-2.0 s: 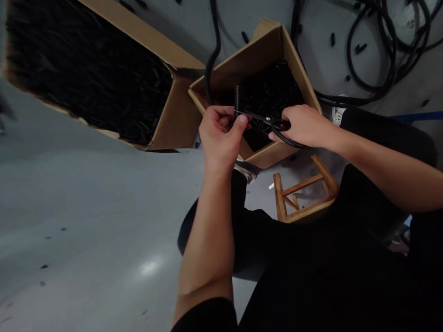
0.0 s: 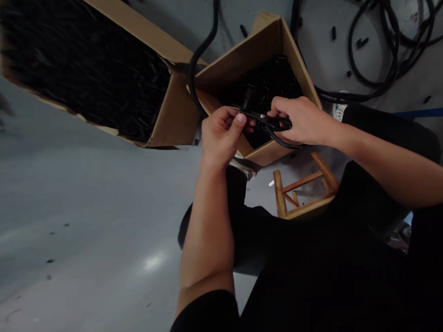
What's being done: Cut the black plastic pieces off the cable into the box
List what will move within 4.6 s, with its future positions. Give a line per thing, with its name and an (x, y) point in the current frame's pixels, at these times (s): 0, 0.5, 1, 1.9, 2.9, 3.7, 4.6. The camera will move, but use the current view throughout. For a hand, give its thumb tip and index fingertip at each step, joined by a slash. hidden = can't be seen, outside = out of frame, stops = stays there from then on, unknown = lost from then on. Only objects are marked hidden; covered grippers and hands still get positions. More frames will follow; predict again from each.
black-handled scissors: (267, 121) (270, 125) (269, 126) (272, 121) (270, 121) (272, 126) (275, 115)
long black corrugated cable tubing: (244, 114) (245, 127) (246, 129) (243, 119) (242, 127) (250, 132) (244, 112)
left hand: (247, 110)/(242, 120) (248, 115)/(244, 130) (248, 120)/(247, 134) (242, 100)/(238, 103) (239, 114)/(246, 128) (254, 123)/(257, 137) (243, 106)/(241, 111)
right hand: (277, 133)/(270, 122) (272, 140)/(263, 125) (270, 143)/(261, 130) (272, 133)/(269, 122) (273, 138)/(270, 124) (271, 142)/(268, 137) (272, 128)/(274, 123)

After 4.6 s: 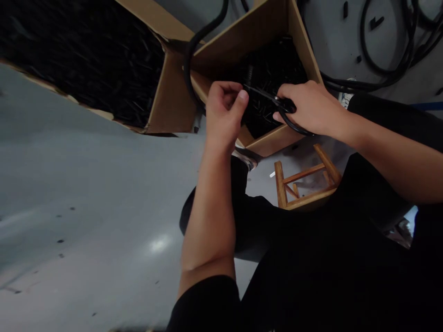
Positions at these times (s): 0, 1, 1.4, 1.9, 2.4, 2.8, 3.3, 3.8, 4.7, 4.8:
black-handled scissors: (279, 102) (279, 106) (279, 106) (281, 105) (279, 105) (278, 107) (274, 106) (273, 114) (273, 107) (275, 99)
long black corrugated cable tubing: (245, 98) (254, 109) (255, 108) (236, 104) (246, 106) (256, 108) (249, 106) (249, 117) (256, 111) (244, 103)
left hand: (245, 91)/(242, 96) (255, 99)/(249, 108) (258, 100)/(249, 105) (237, 87)/(235, 93) unknown
right hand: (276, 116)/(277, 110) (275, 121)/(276, 100) (275, 121)/(278, 103) (281, 121)/(280, 103) (276, 119)/(281, 105) (270, 123)/(275, 101) (270, 122)/(277, 103) (272, 134)/(273, 109) (271, 122)/(275, 105) (273, 118)/(275, 101)

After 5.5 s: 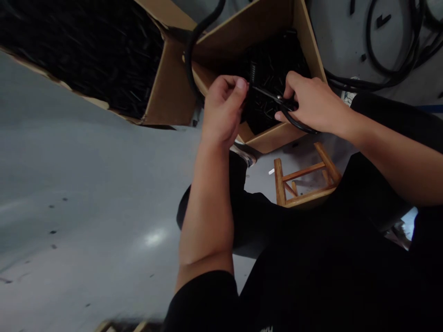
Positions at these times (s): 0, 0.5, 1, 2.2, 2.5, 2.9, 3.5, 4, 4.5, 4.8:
long black corrugated cable tubing: (248, 93) (261, 106) (255, 113) (244, 95) (249, 90) (260, 96) (257, 98) (245, 100) (239, 91) (238, 94)
left hand: (247, 83)/(241, 89) (268, 95)/(256, 104) (251, 100)/(251, 111) (238, 92)/(234, 83) (251, 90)/(242, 90) (260, 97)/(253, 100) (250, 93)/(252, 102) (239, 78)/(251, 106) (233, 64)/(246, 94) (230, 68)/(233, 81)
right hand: (280, 117)/(285, 104) (276, 123)/(281, 103) (273, 125)/(275, 106) (282, 124)/(280, 108) (279, 115)/(285, 102) (274, 115)/(282, 96) (269, 123)/(276, 102) (271, 123)/(277, 101) (272, 114)/(282, 96) (287, 115)/(286, 97)

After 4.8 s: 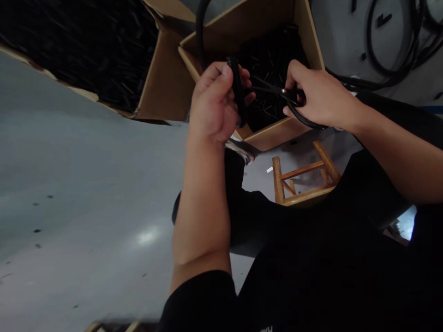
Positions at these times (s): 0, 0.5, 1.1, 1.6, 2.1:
black-handled scissors: (285, 94) (284, 98) (284, 99) (280, 107) (288, 120)
long black corrugated cable tubing: (237, 89) (253, 89) (265, 99) (258, 107) (268, 118)
left hand: (229, 61)/(232, 74) (242, 68)/(246, 79) (267, 86)/(264, 99) (262, 96)/(259, 119) (277, 111)/(271, 123)
right hand: (287, 111)/(287, 92) (282, 111)/(284, 96) (274, 113)/(278, 89) (278, 125)/(277, 102) (278, 131)/(286, 111)

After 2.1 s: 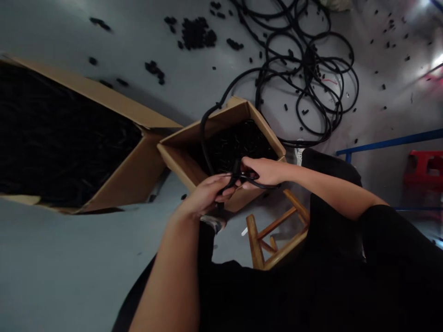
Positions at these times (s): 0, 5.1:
black-handled scissors: (249, 179) (349, 152)
long black corrugated cable tubing: (232, 182) (332, 127)
right hand: (242, 189)/(247, 173) (345, 142)/(348, 145)

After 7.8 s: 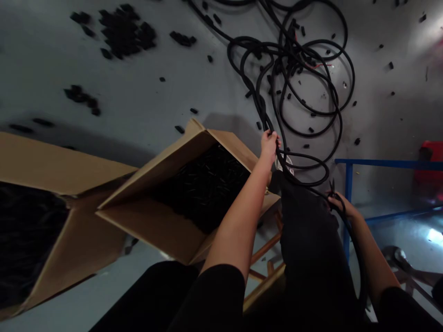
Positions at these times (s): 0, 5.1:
black-handled scissors: (334, 196) outside
long black corrugated cable tubing: (278, 134) outside
left hand: (277, 129)/(274, 131) outside
right hand: (326, 195)/(327, 190) outside/(412, 276)

